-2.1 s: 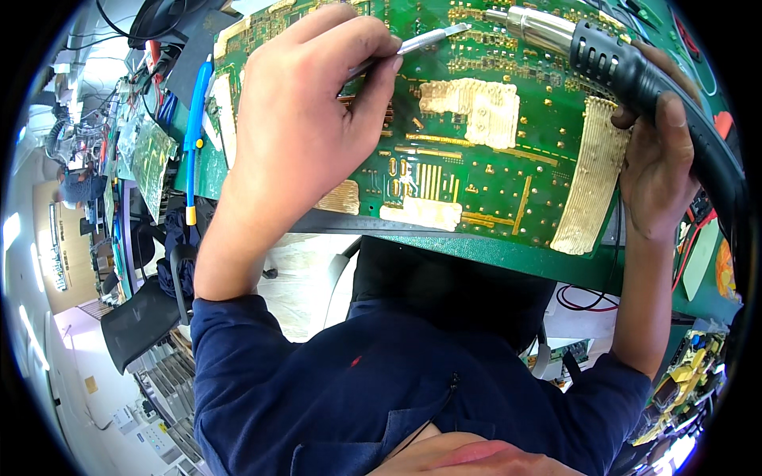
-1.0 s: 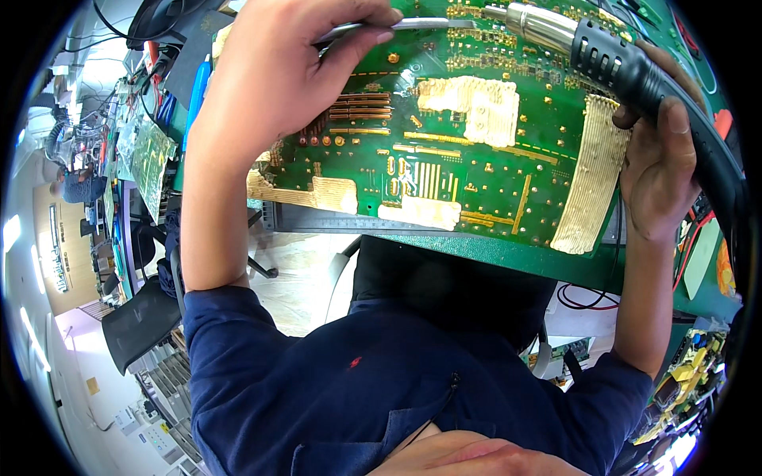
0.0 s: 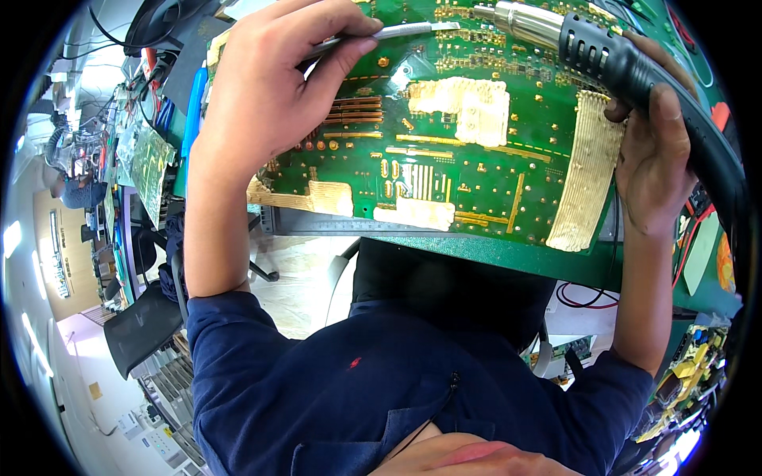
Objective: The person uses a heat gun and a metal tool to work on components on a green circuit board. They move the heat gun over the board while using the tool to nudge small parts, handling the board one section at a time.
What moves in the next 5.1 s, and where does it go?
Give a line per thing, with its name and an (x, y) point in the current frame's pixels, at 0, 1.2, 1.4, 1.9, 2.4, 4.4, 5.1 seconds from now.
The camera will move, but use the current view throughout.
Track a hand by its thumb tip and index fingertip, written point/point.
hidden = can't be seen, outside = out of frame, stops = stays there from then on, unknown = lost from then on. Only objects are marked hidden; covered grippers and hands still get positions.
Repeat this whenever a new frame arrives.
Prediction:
black heat gun: (631, 71) (630, 71) (632, 72) (629, 73) (654, 91) (493, 371) (468, 249)
silver metal craft knife: (383, 32) (380, 25) (382, 23) (380, 20) (397, 74) (499, 245) (691, 217)
left hand: (358, 38)/(371, 23) (352, 31)/(354, 23) (353, 25)/(355, 17) (346, 25)/(350, 9) (384, 144)/(409, 117) (441, 277)/(453, 368) (409, 181)/(309, 111)
right hand: (665, 98)/(638, 46) (663, 99)/(636, 48) (664, 99)/(636, 46) (667, 87)/(644, 40) (634, 101)/(629, 23) (536, 435)/(572, 206) unknown

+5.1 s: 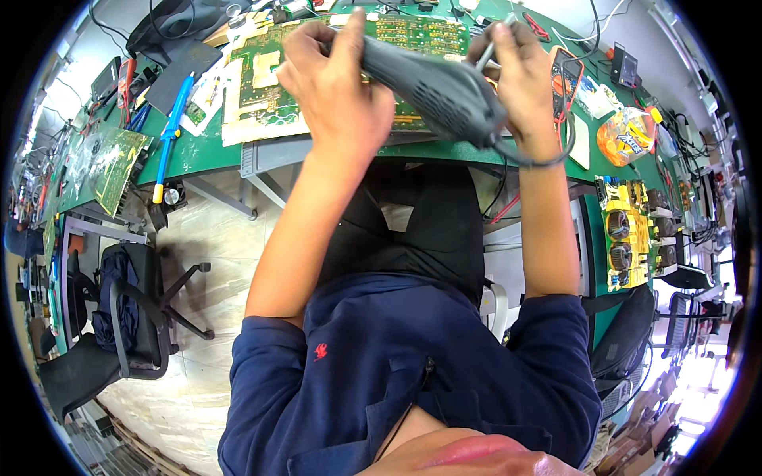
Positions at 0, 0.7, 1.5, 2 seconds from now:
black heat gun: (405, 74) (353, 5) (298, 8) (288, 16)
silver metal craft knife: (491, 50) (486, 61) (468, 18) (517, 32)
left hand: (377, 60)/(372, 12) outside outside (222, 11)/(237, 0)
right hand: (496, 25)/(481, 32) (488, 62)/(477, 62) (474, 13)/(475, 7) (510, 13)/(504, 0)

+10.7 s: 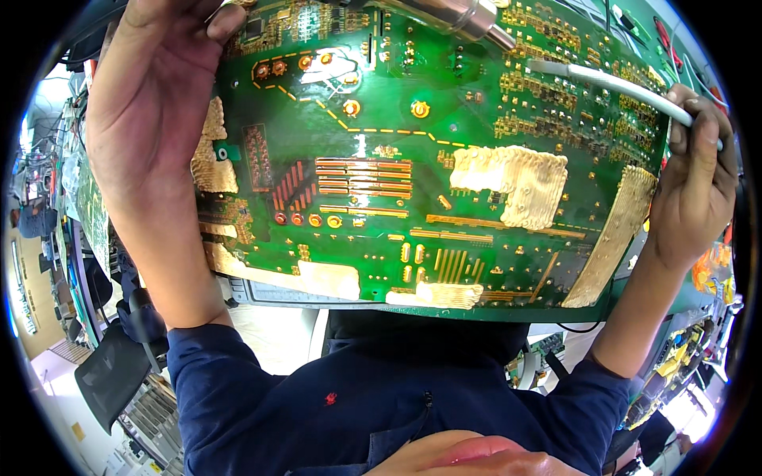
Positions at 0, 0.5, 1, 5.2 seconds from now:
black heat gun: hidden (466, 22) (501, 32) (470, 32)

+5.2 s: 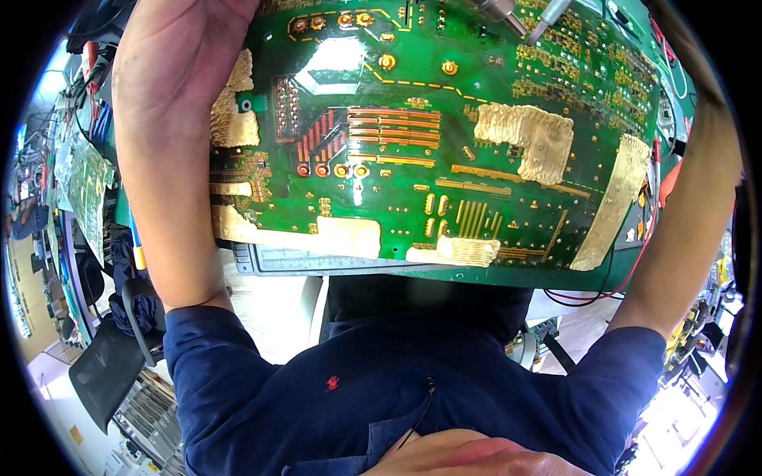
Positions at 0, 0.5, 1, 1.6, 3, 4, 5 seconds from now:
black heat gun: (494, 10) (499, 12) (505, 8) outside outside outside outside
silver metal craft knife: hidden hidden hidden (617, 80) (547, 159) (541, 147) (540, 152)

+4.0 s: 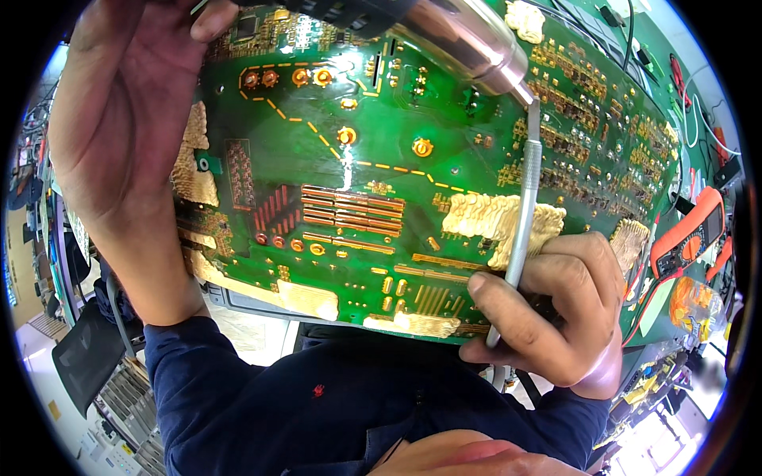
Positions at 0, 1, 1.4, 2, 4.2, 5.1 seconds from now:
silver metal craft knife: (525, 224) (523, 230) (522, 236) (525, 238) (562, 62) (550, 79)

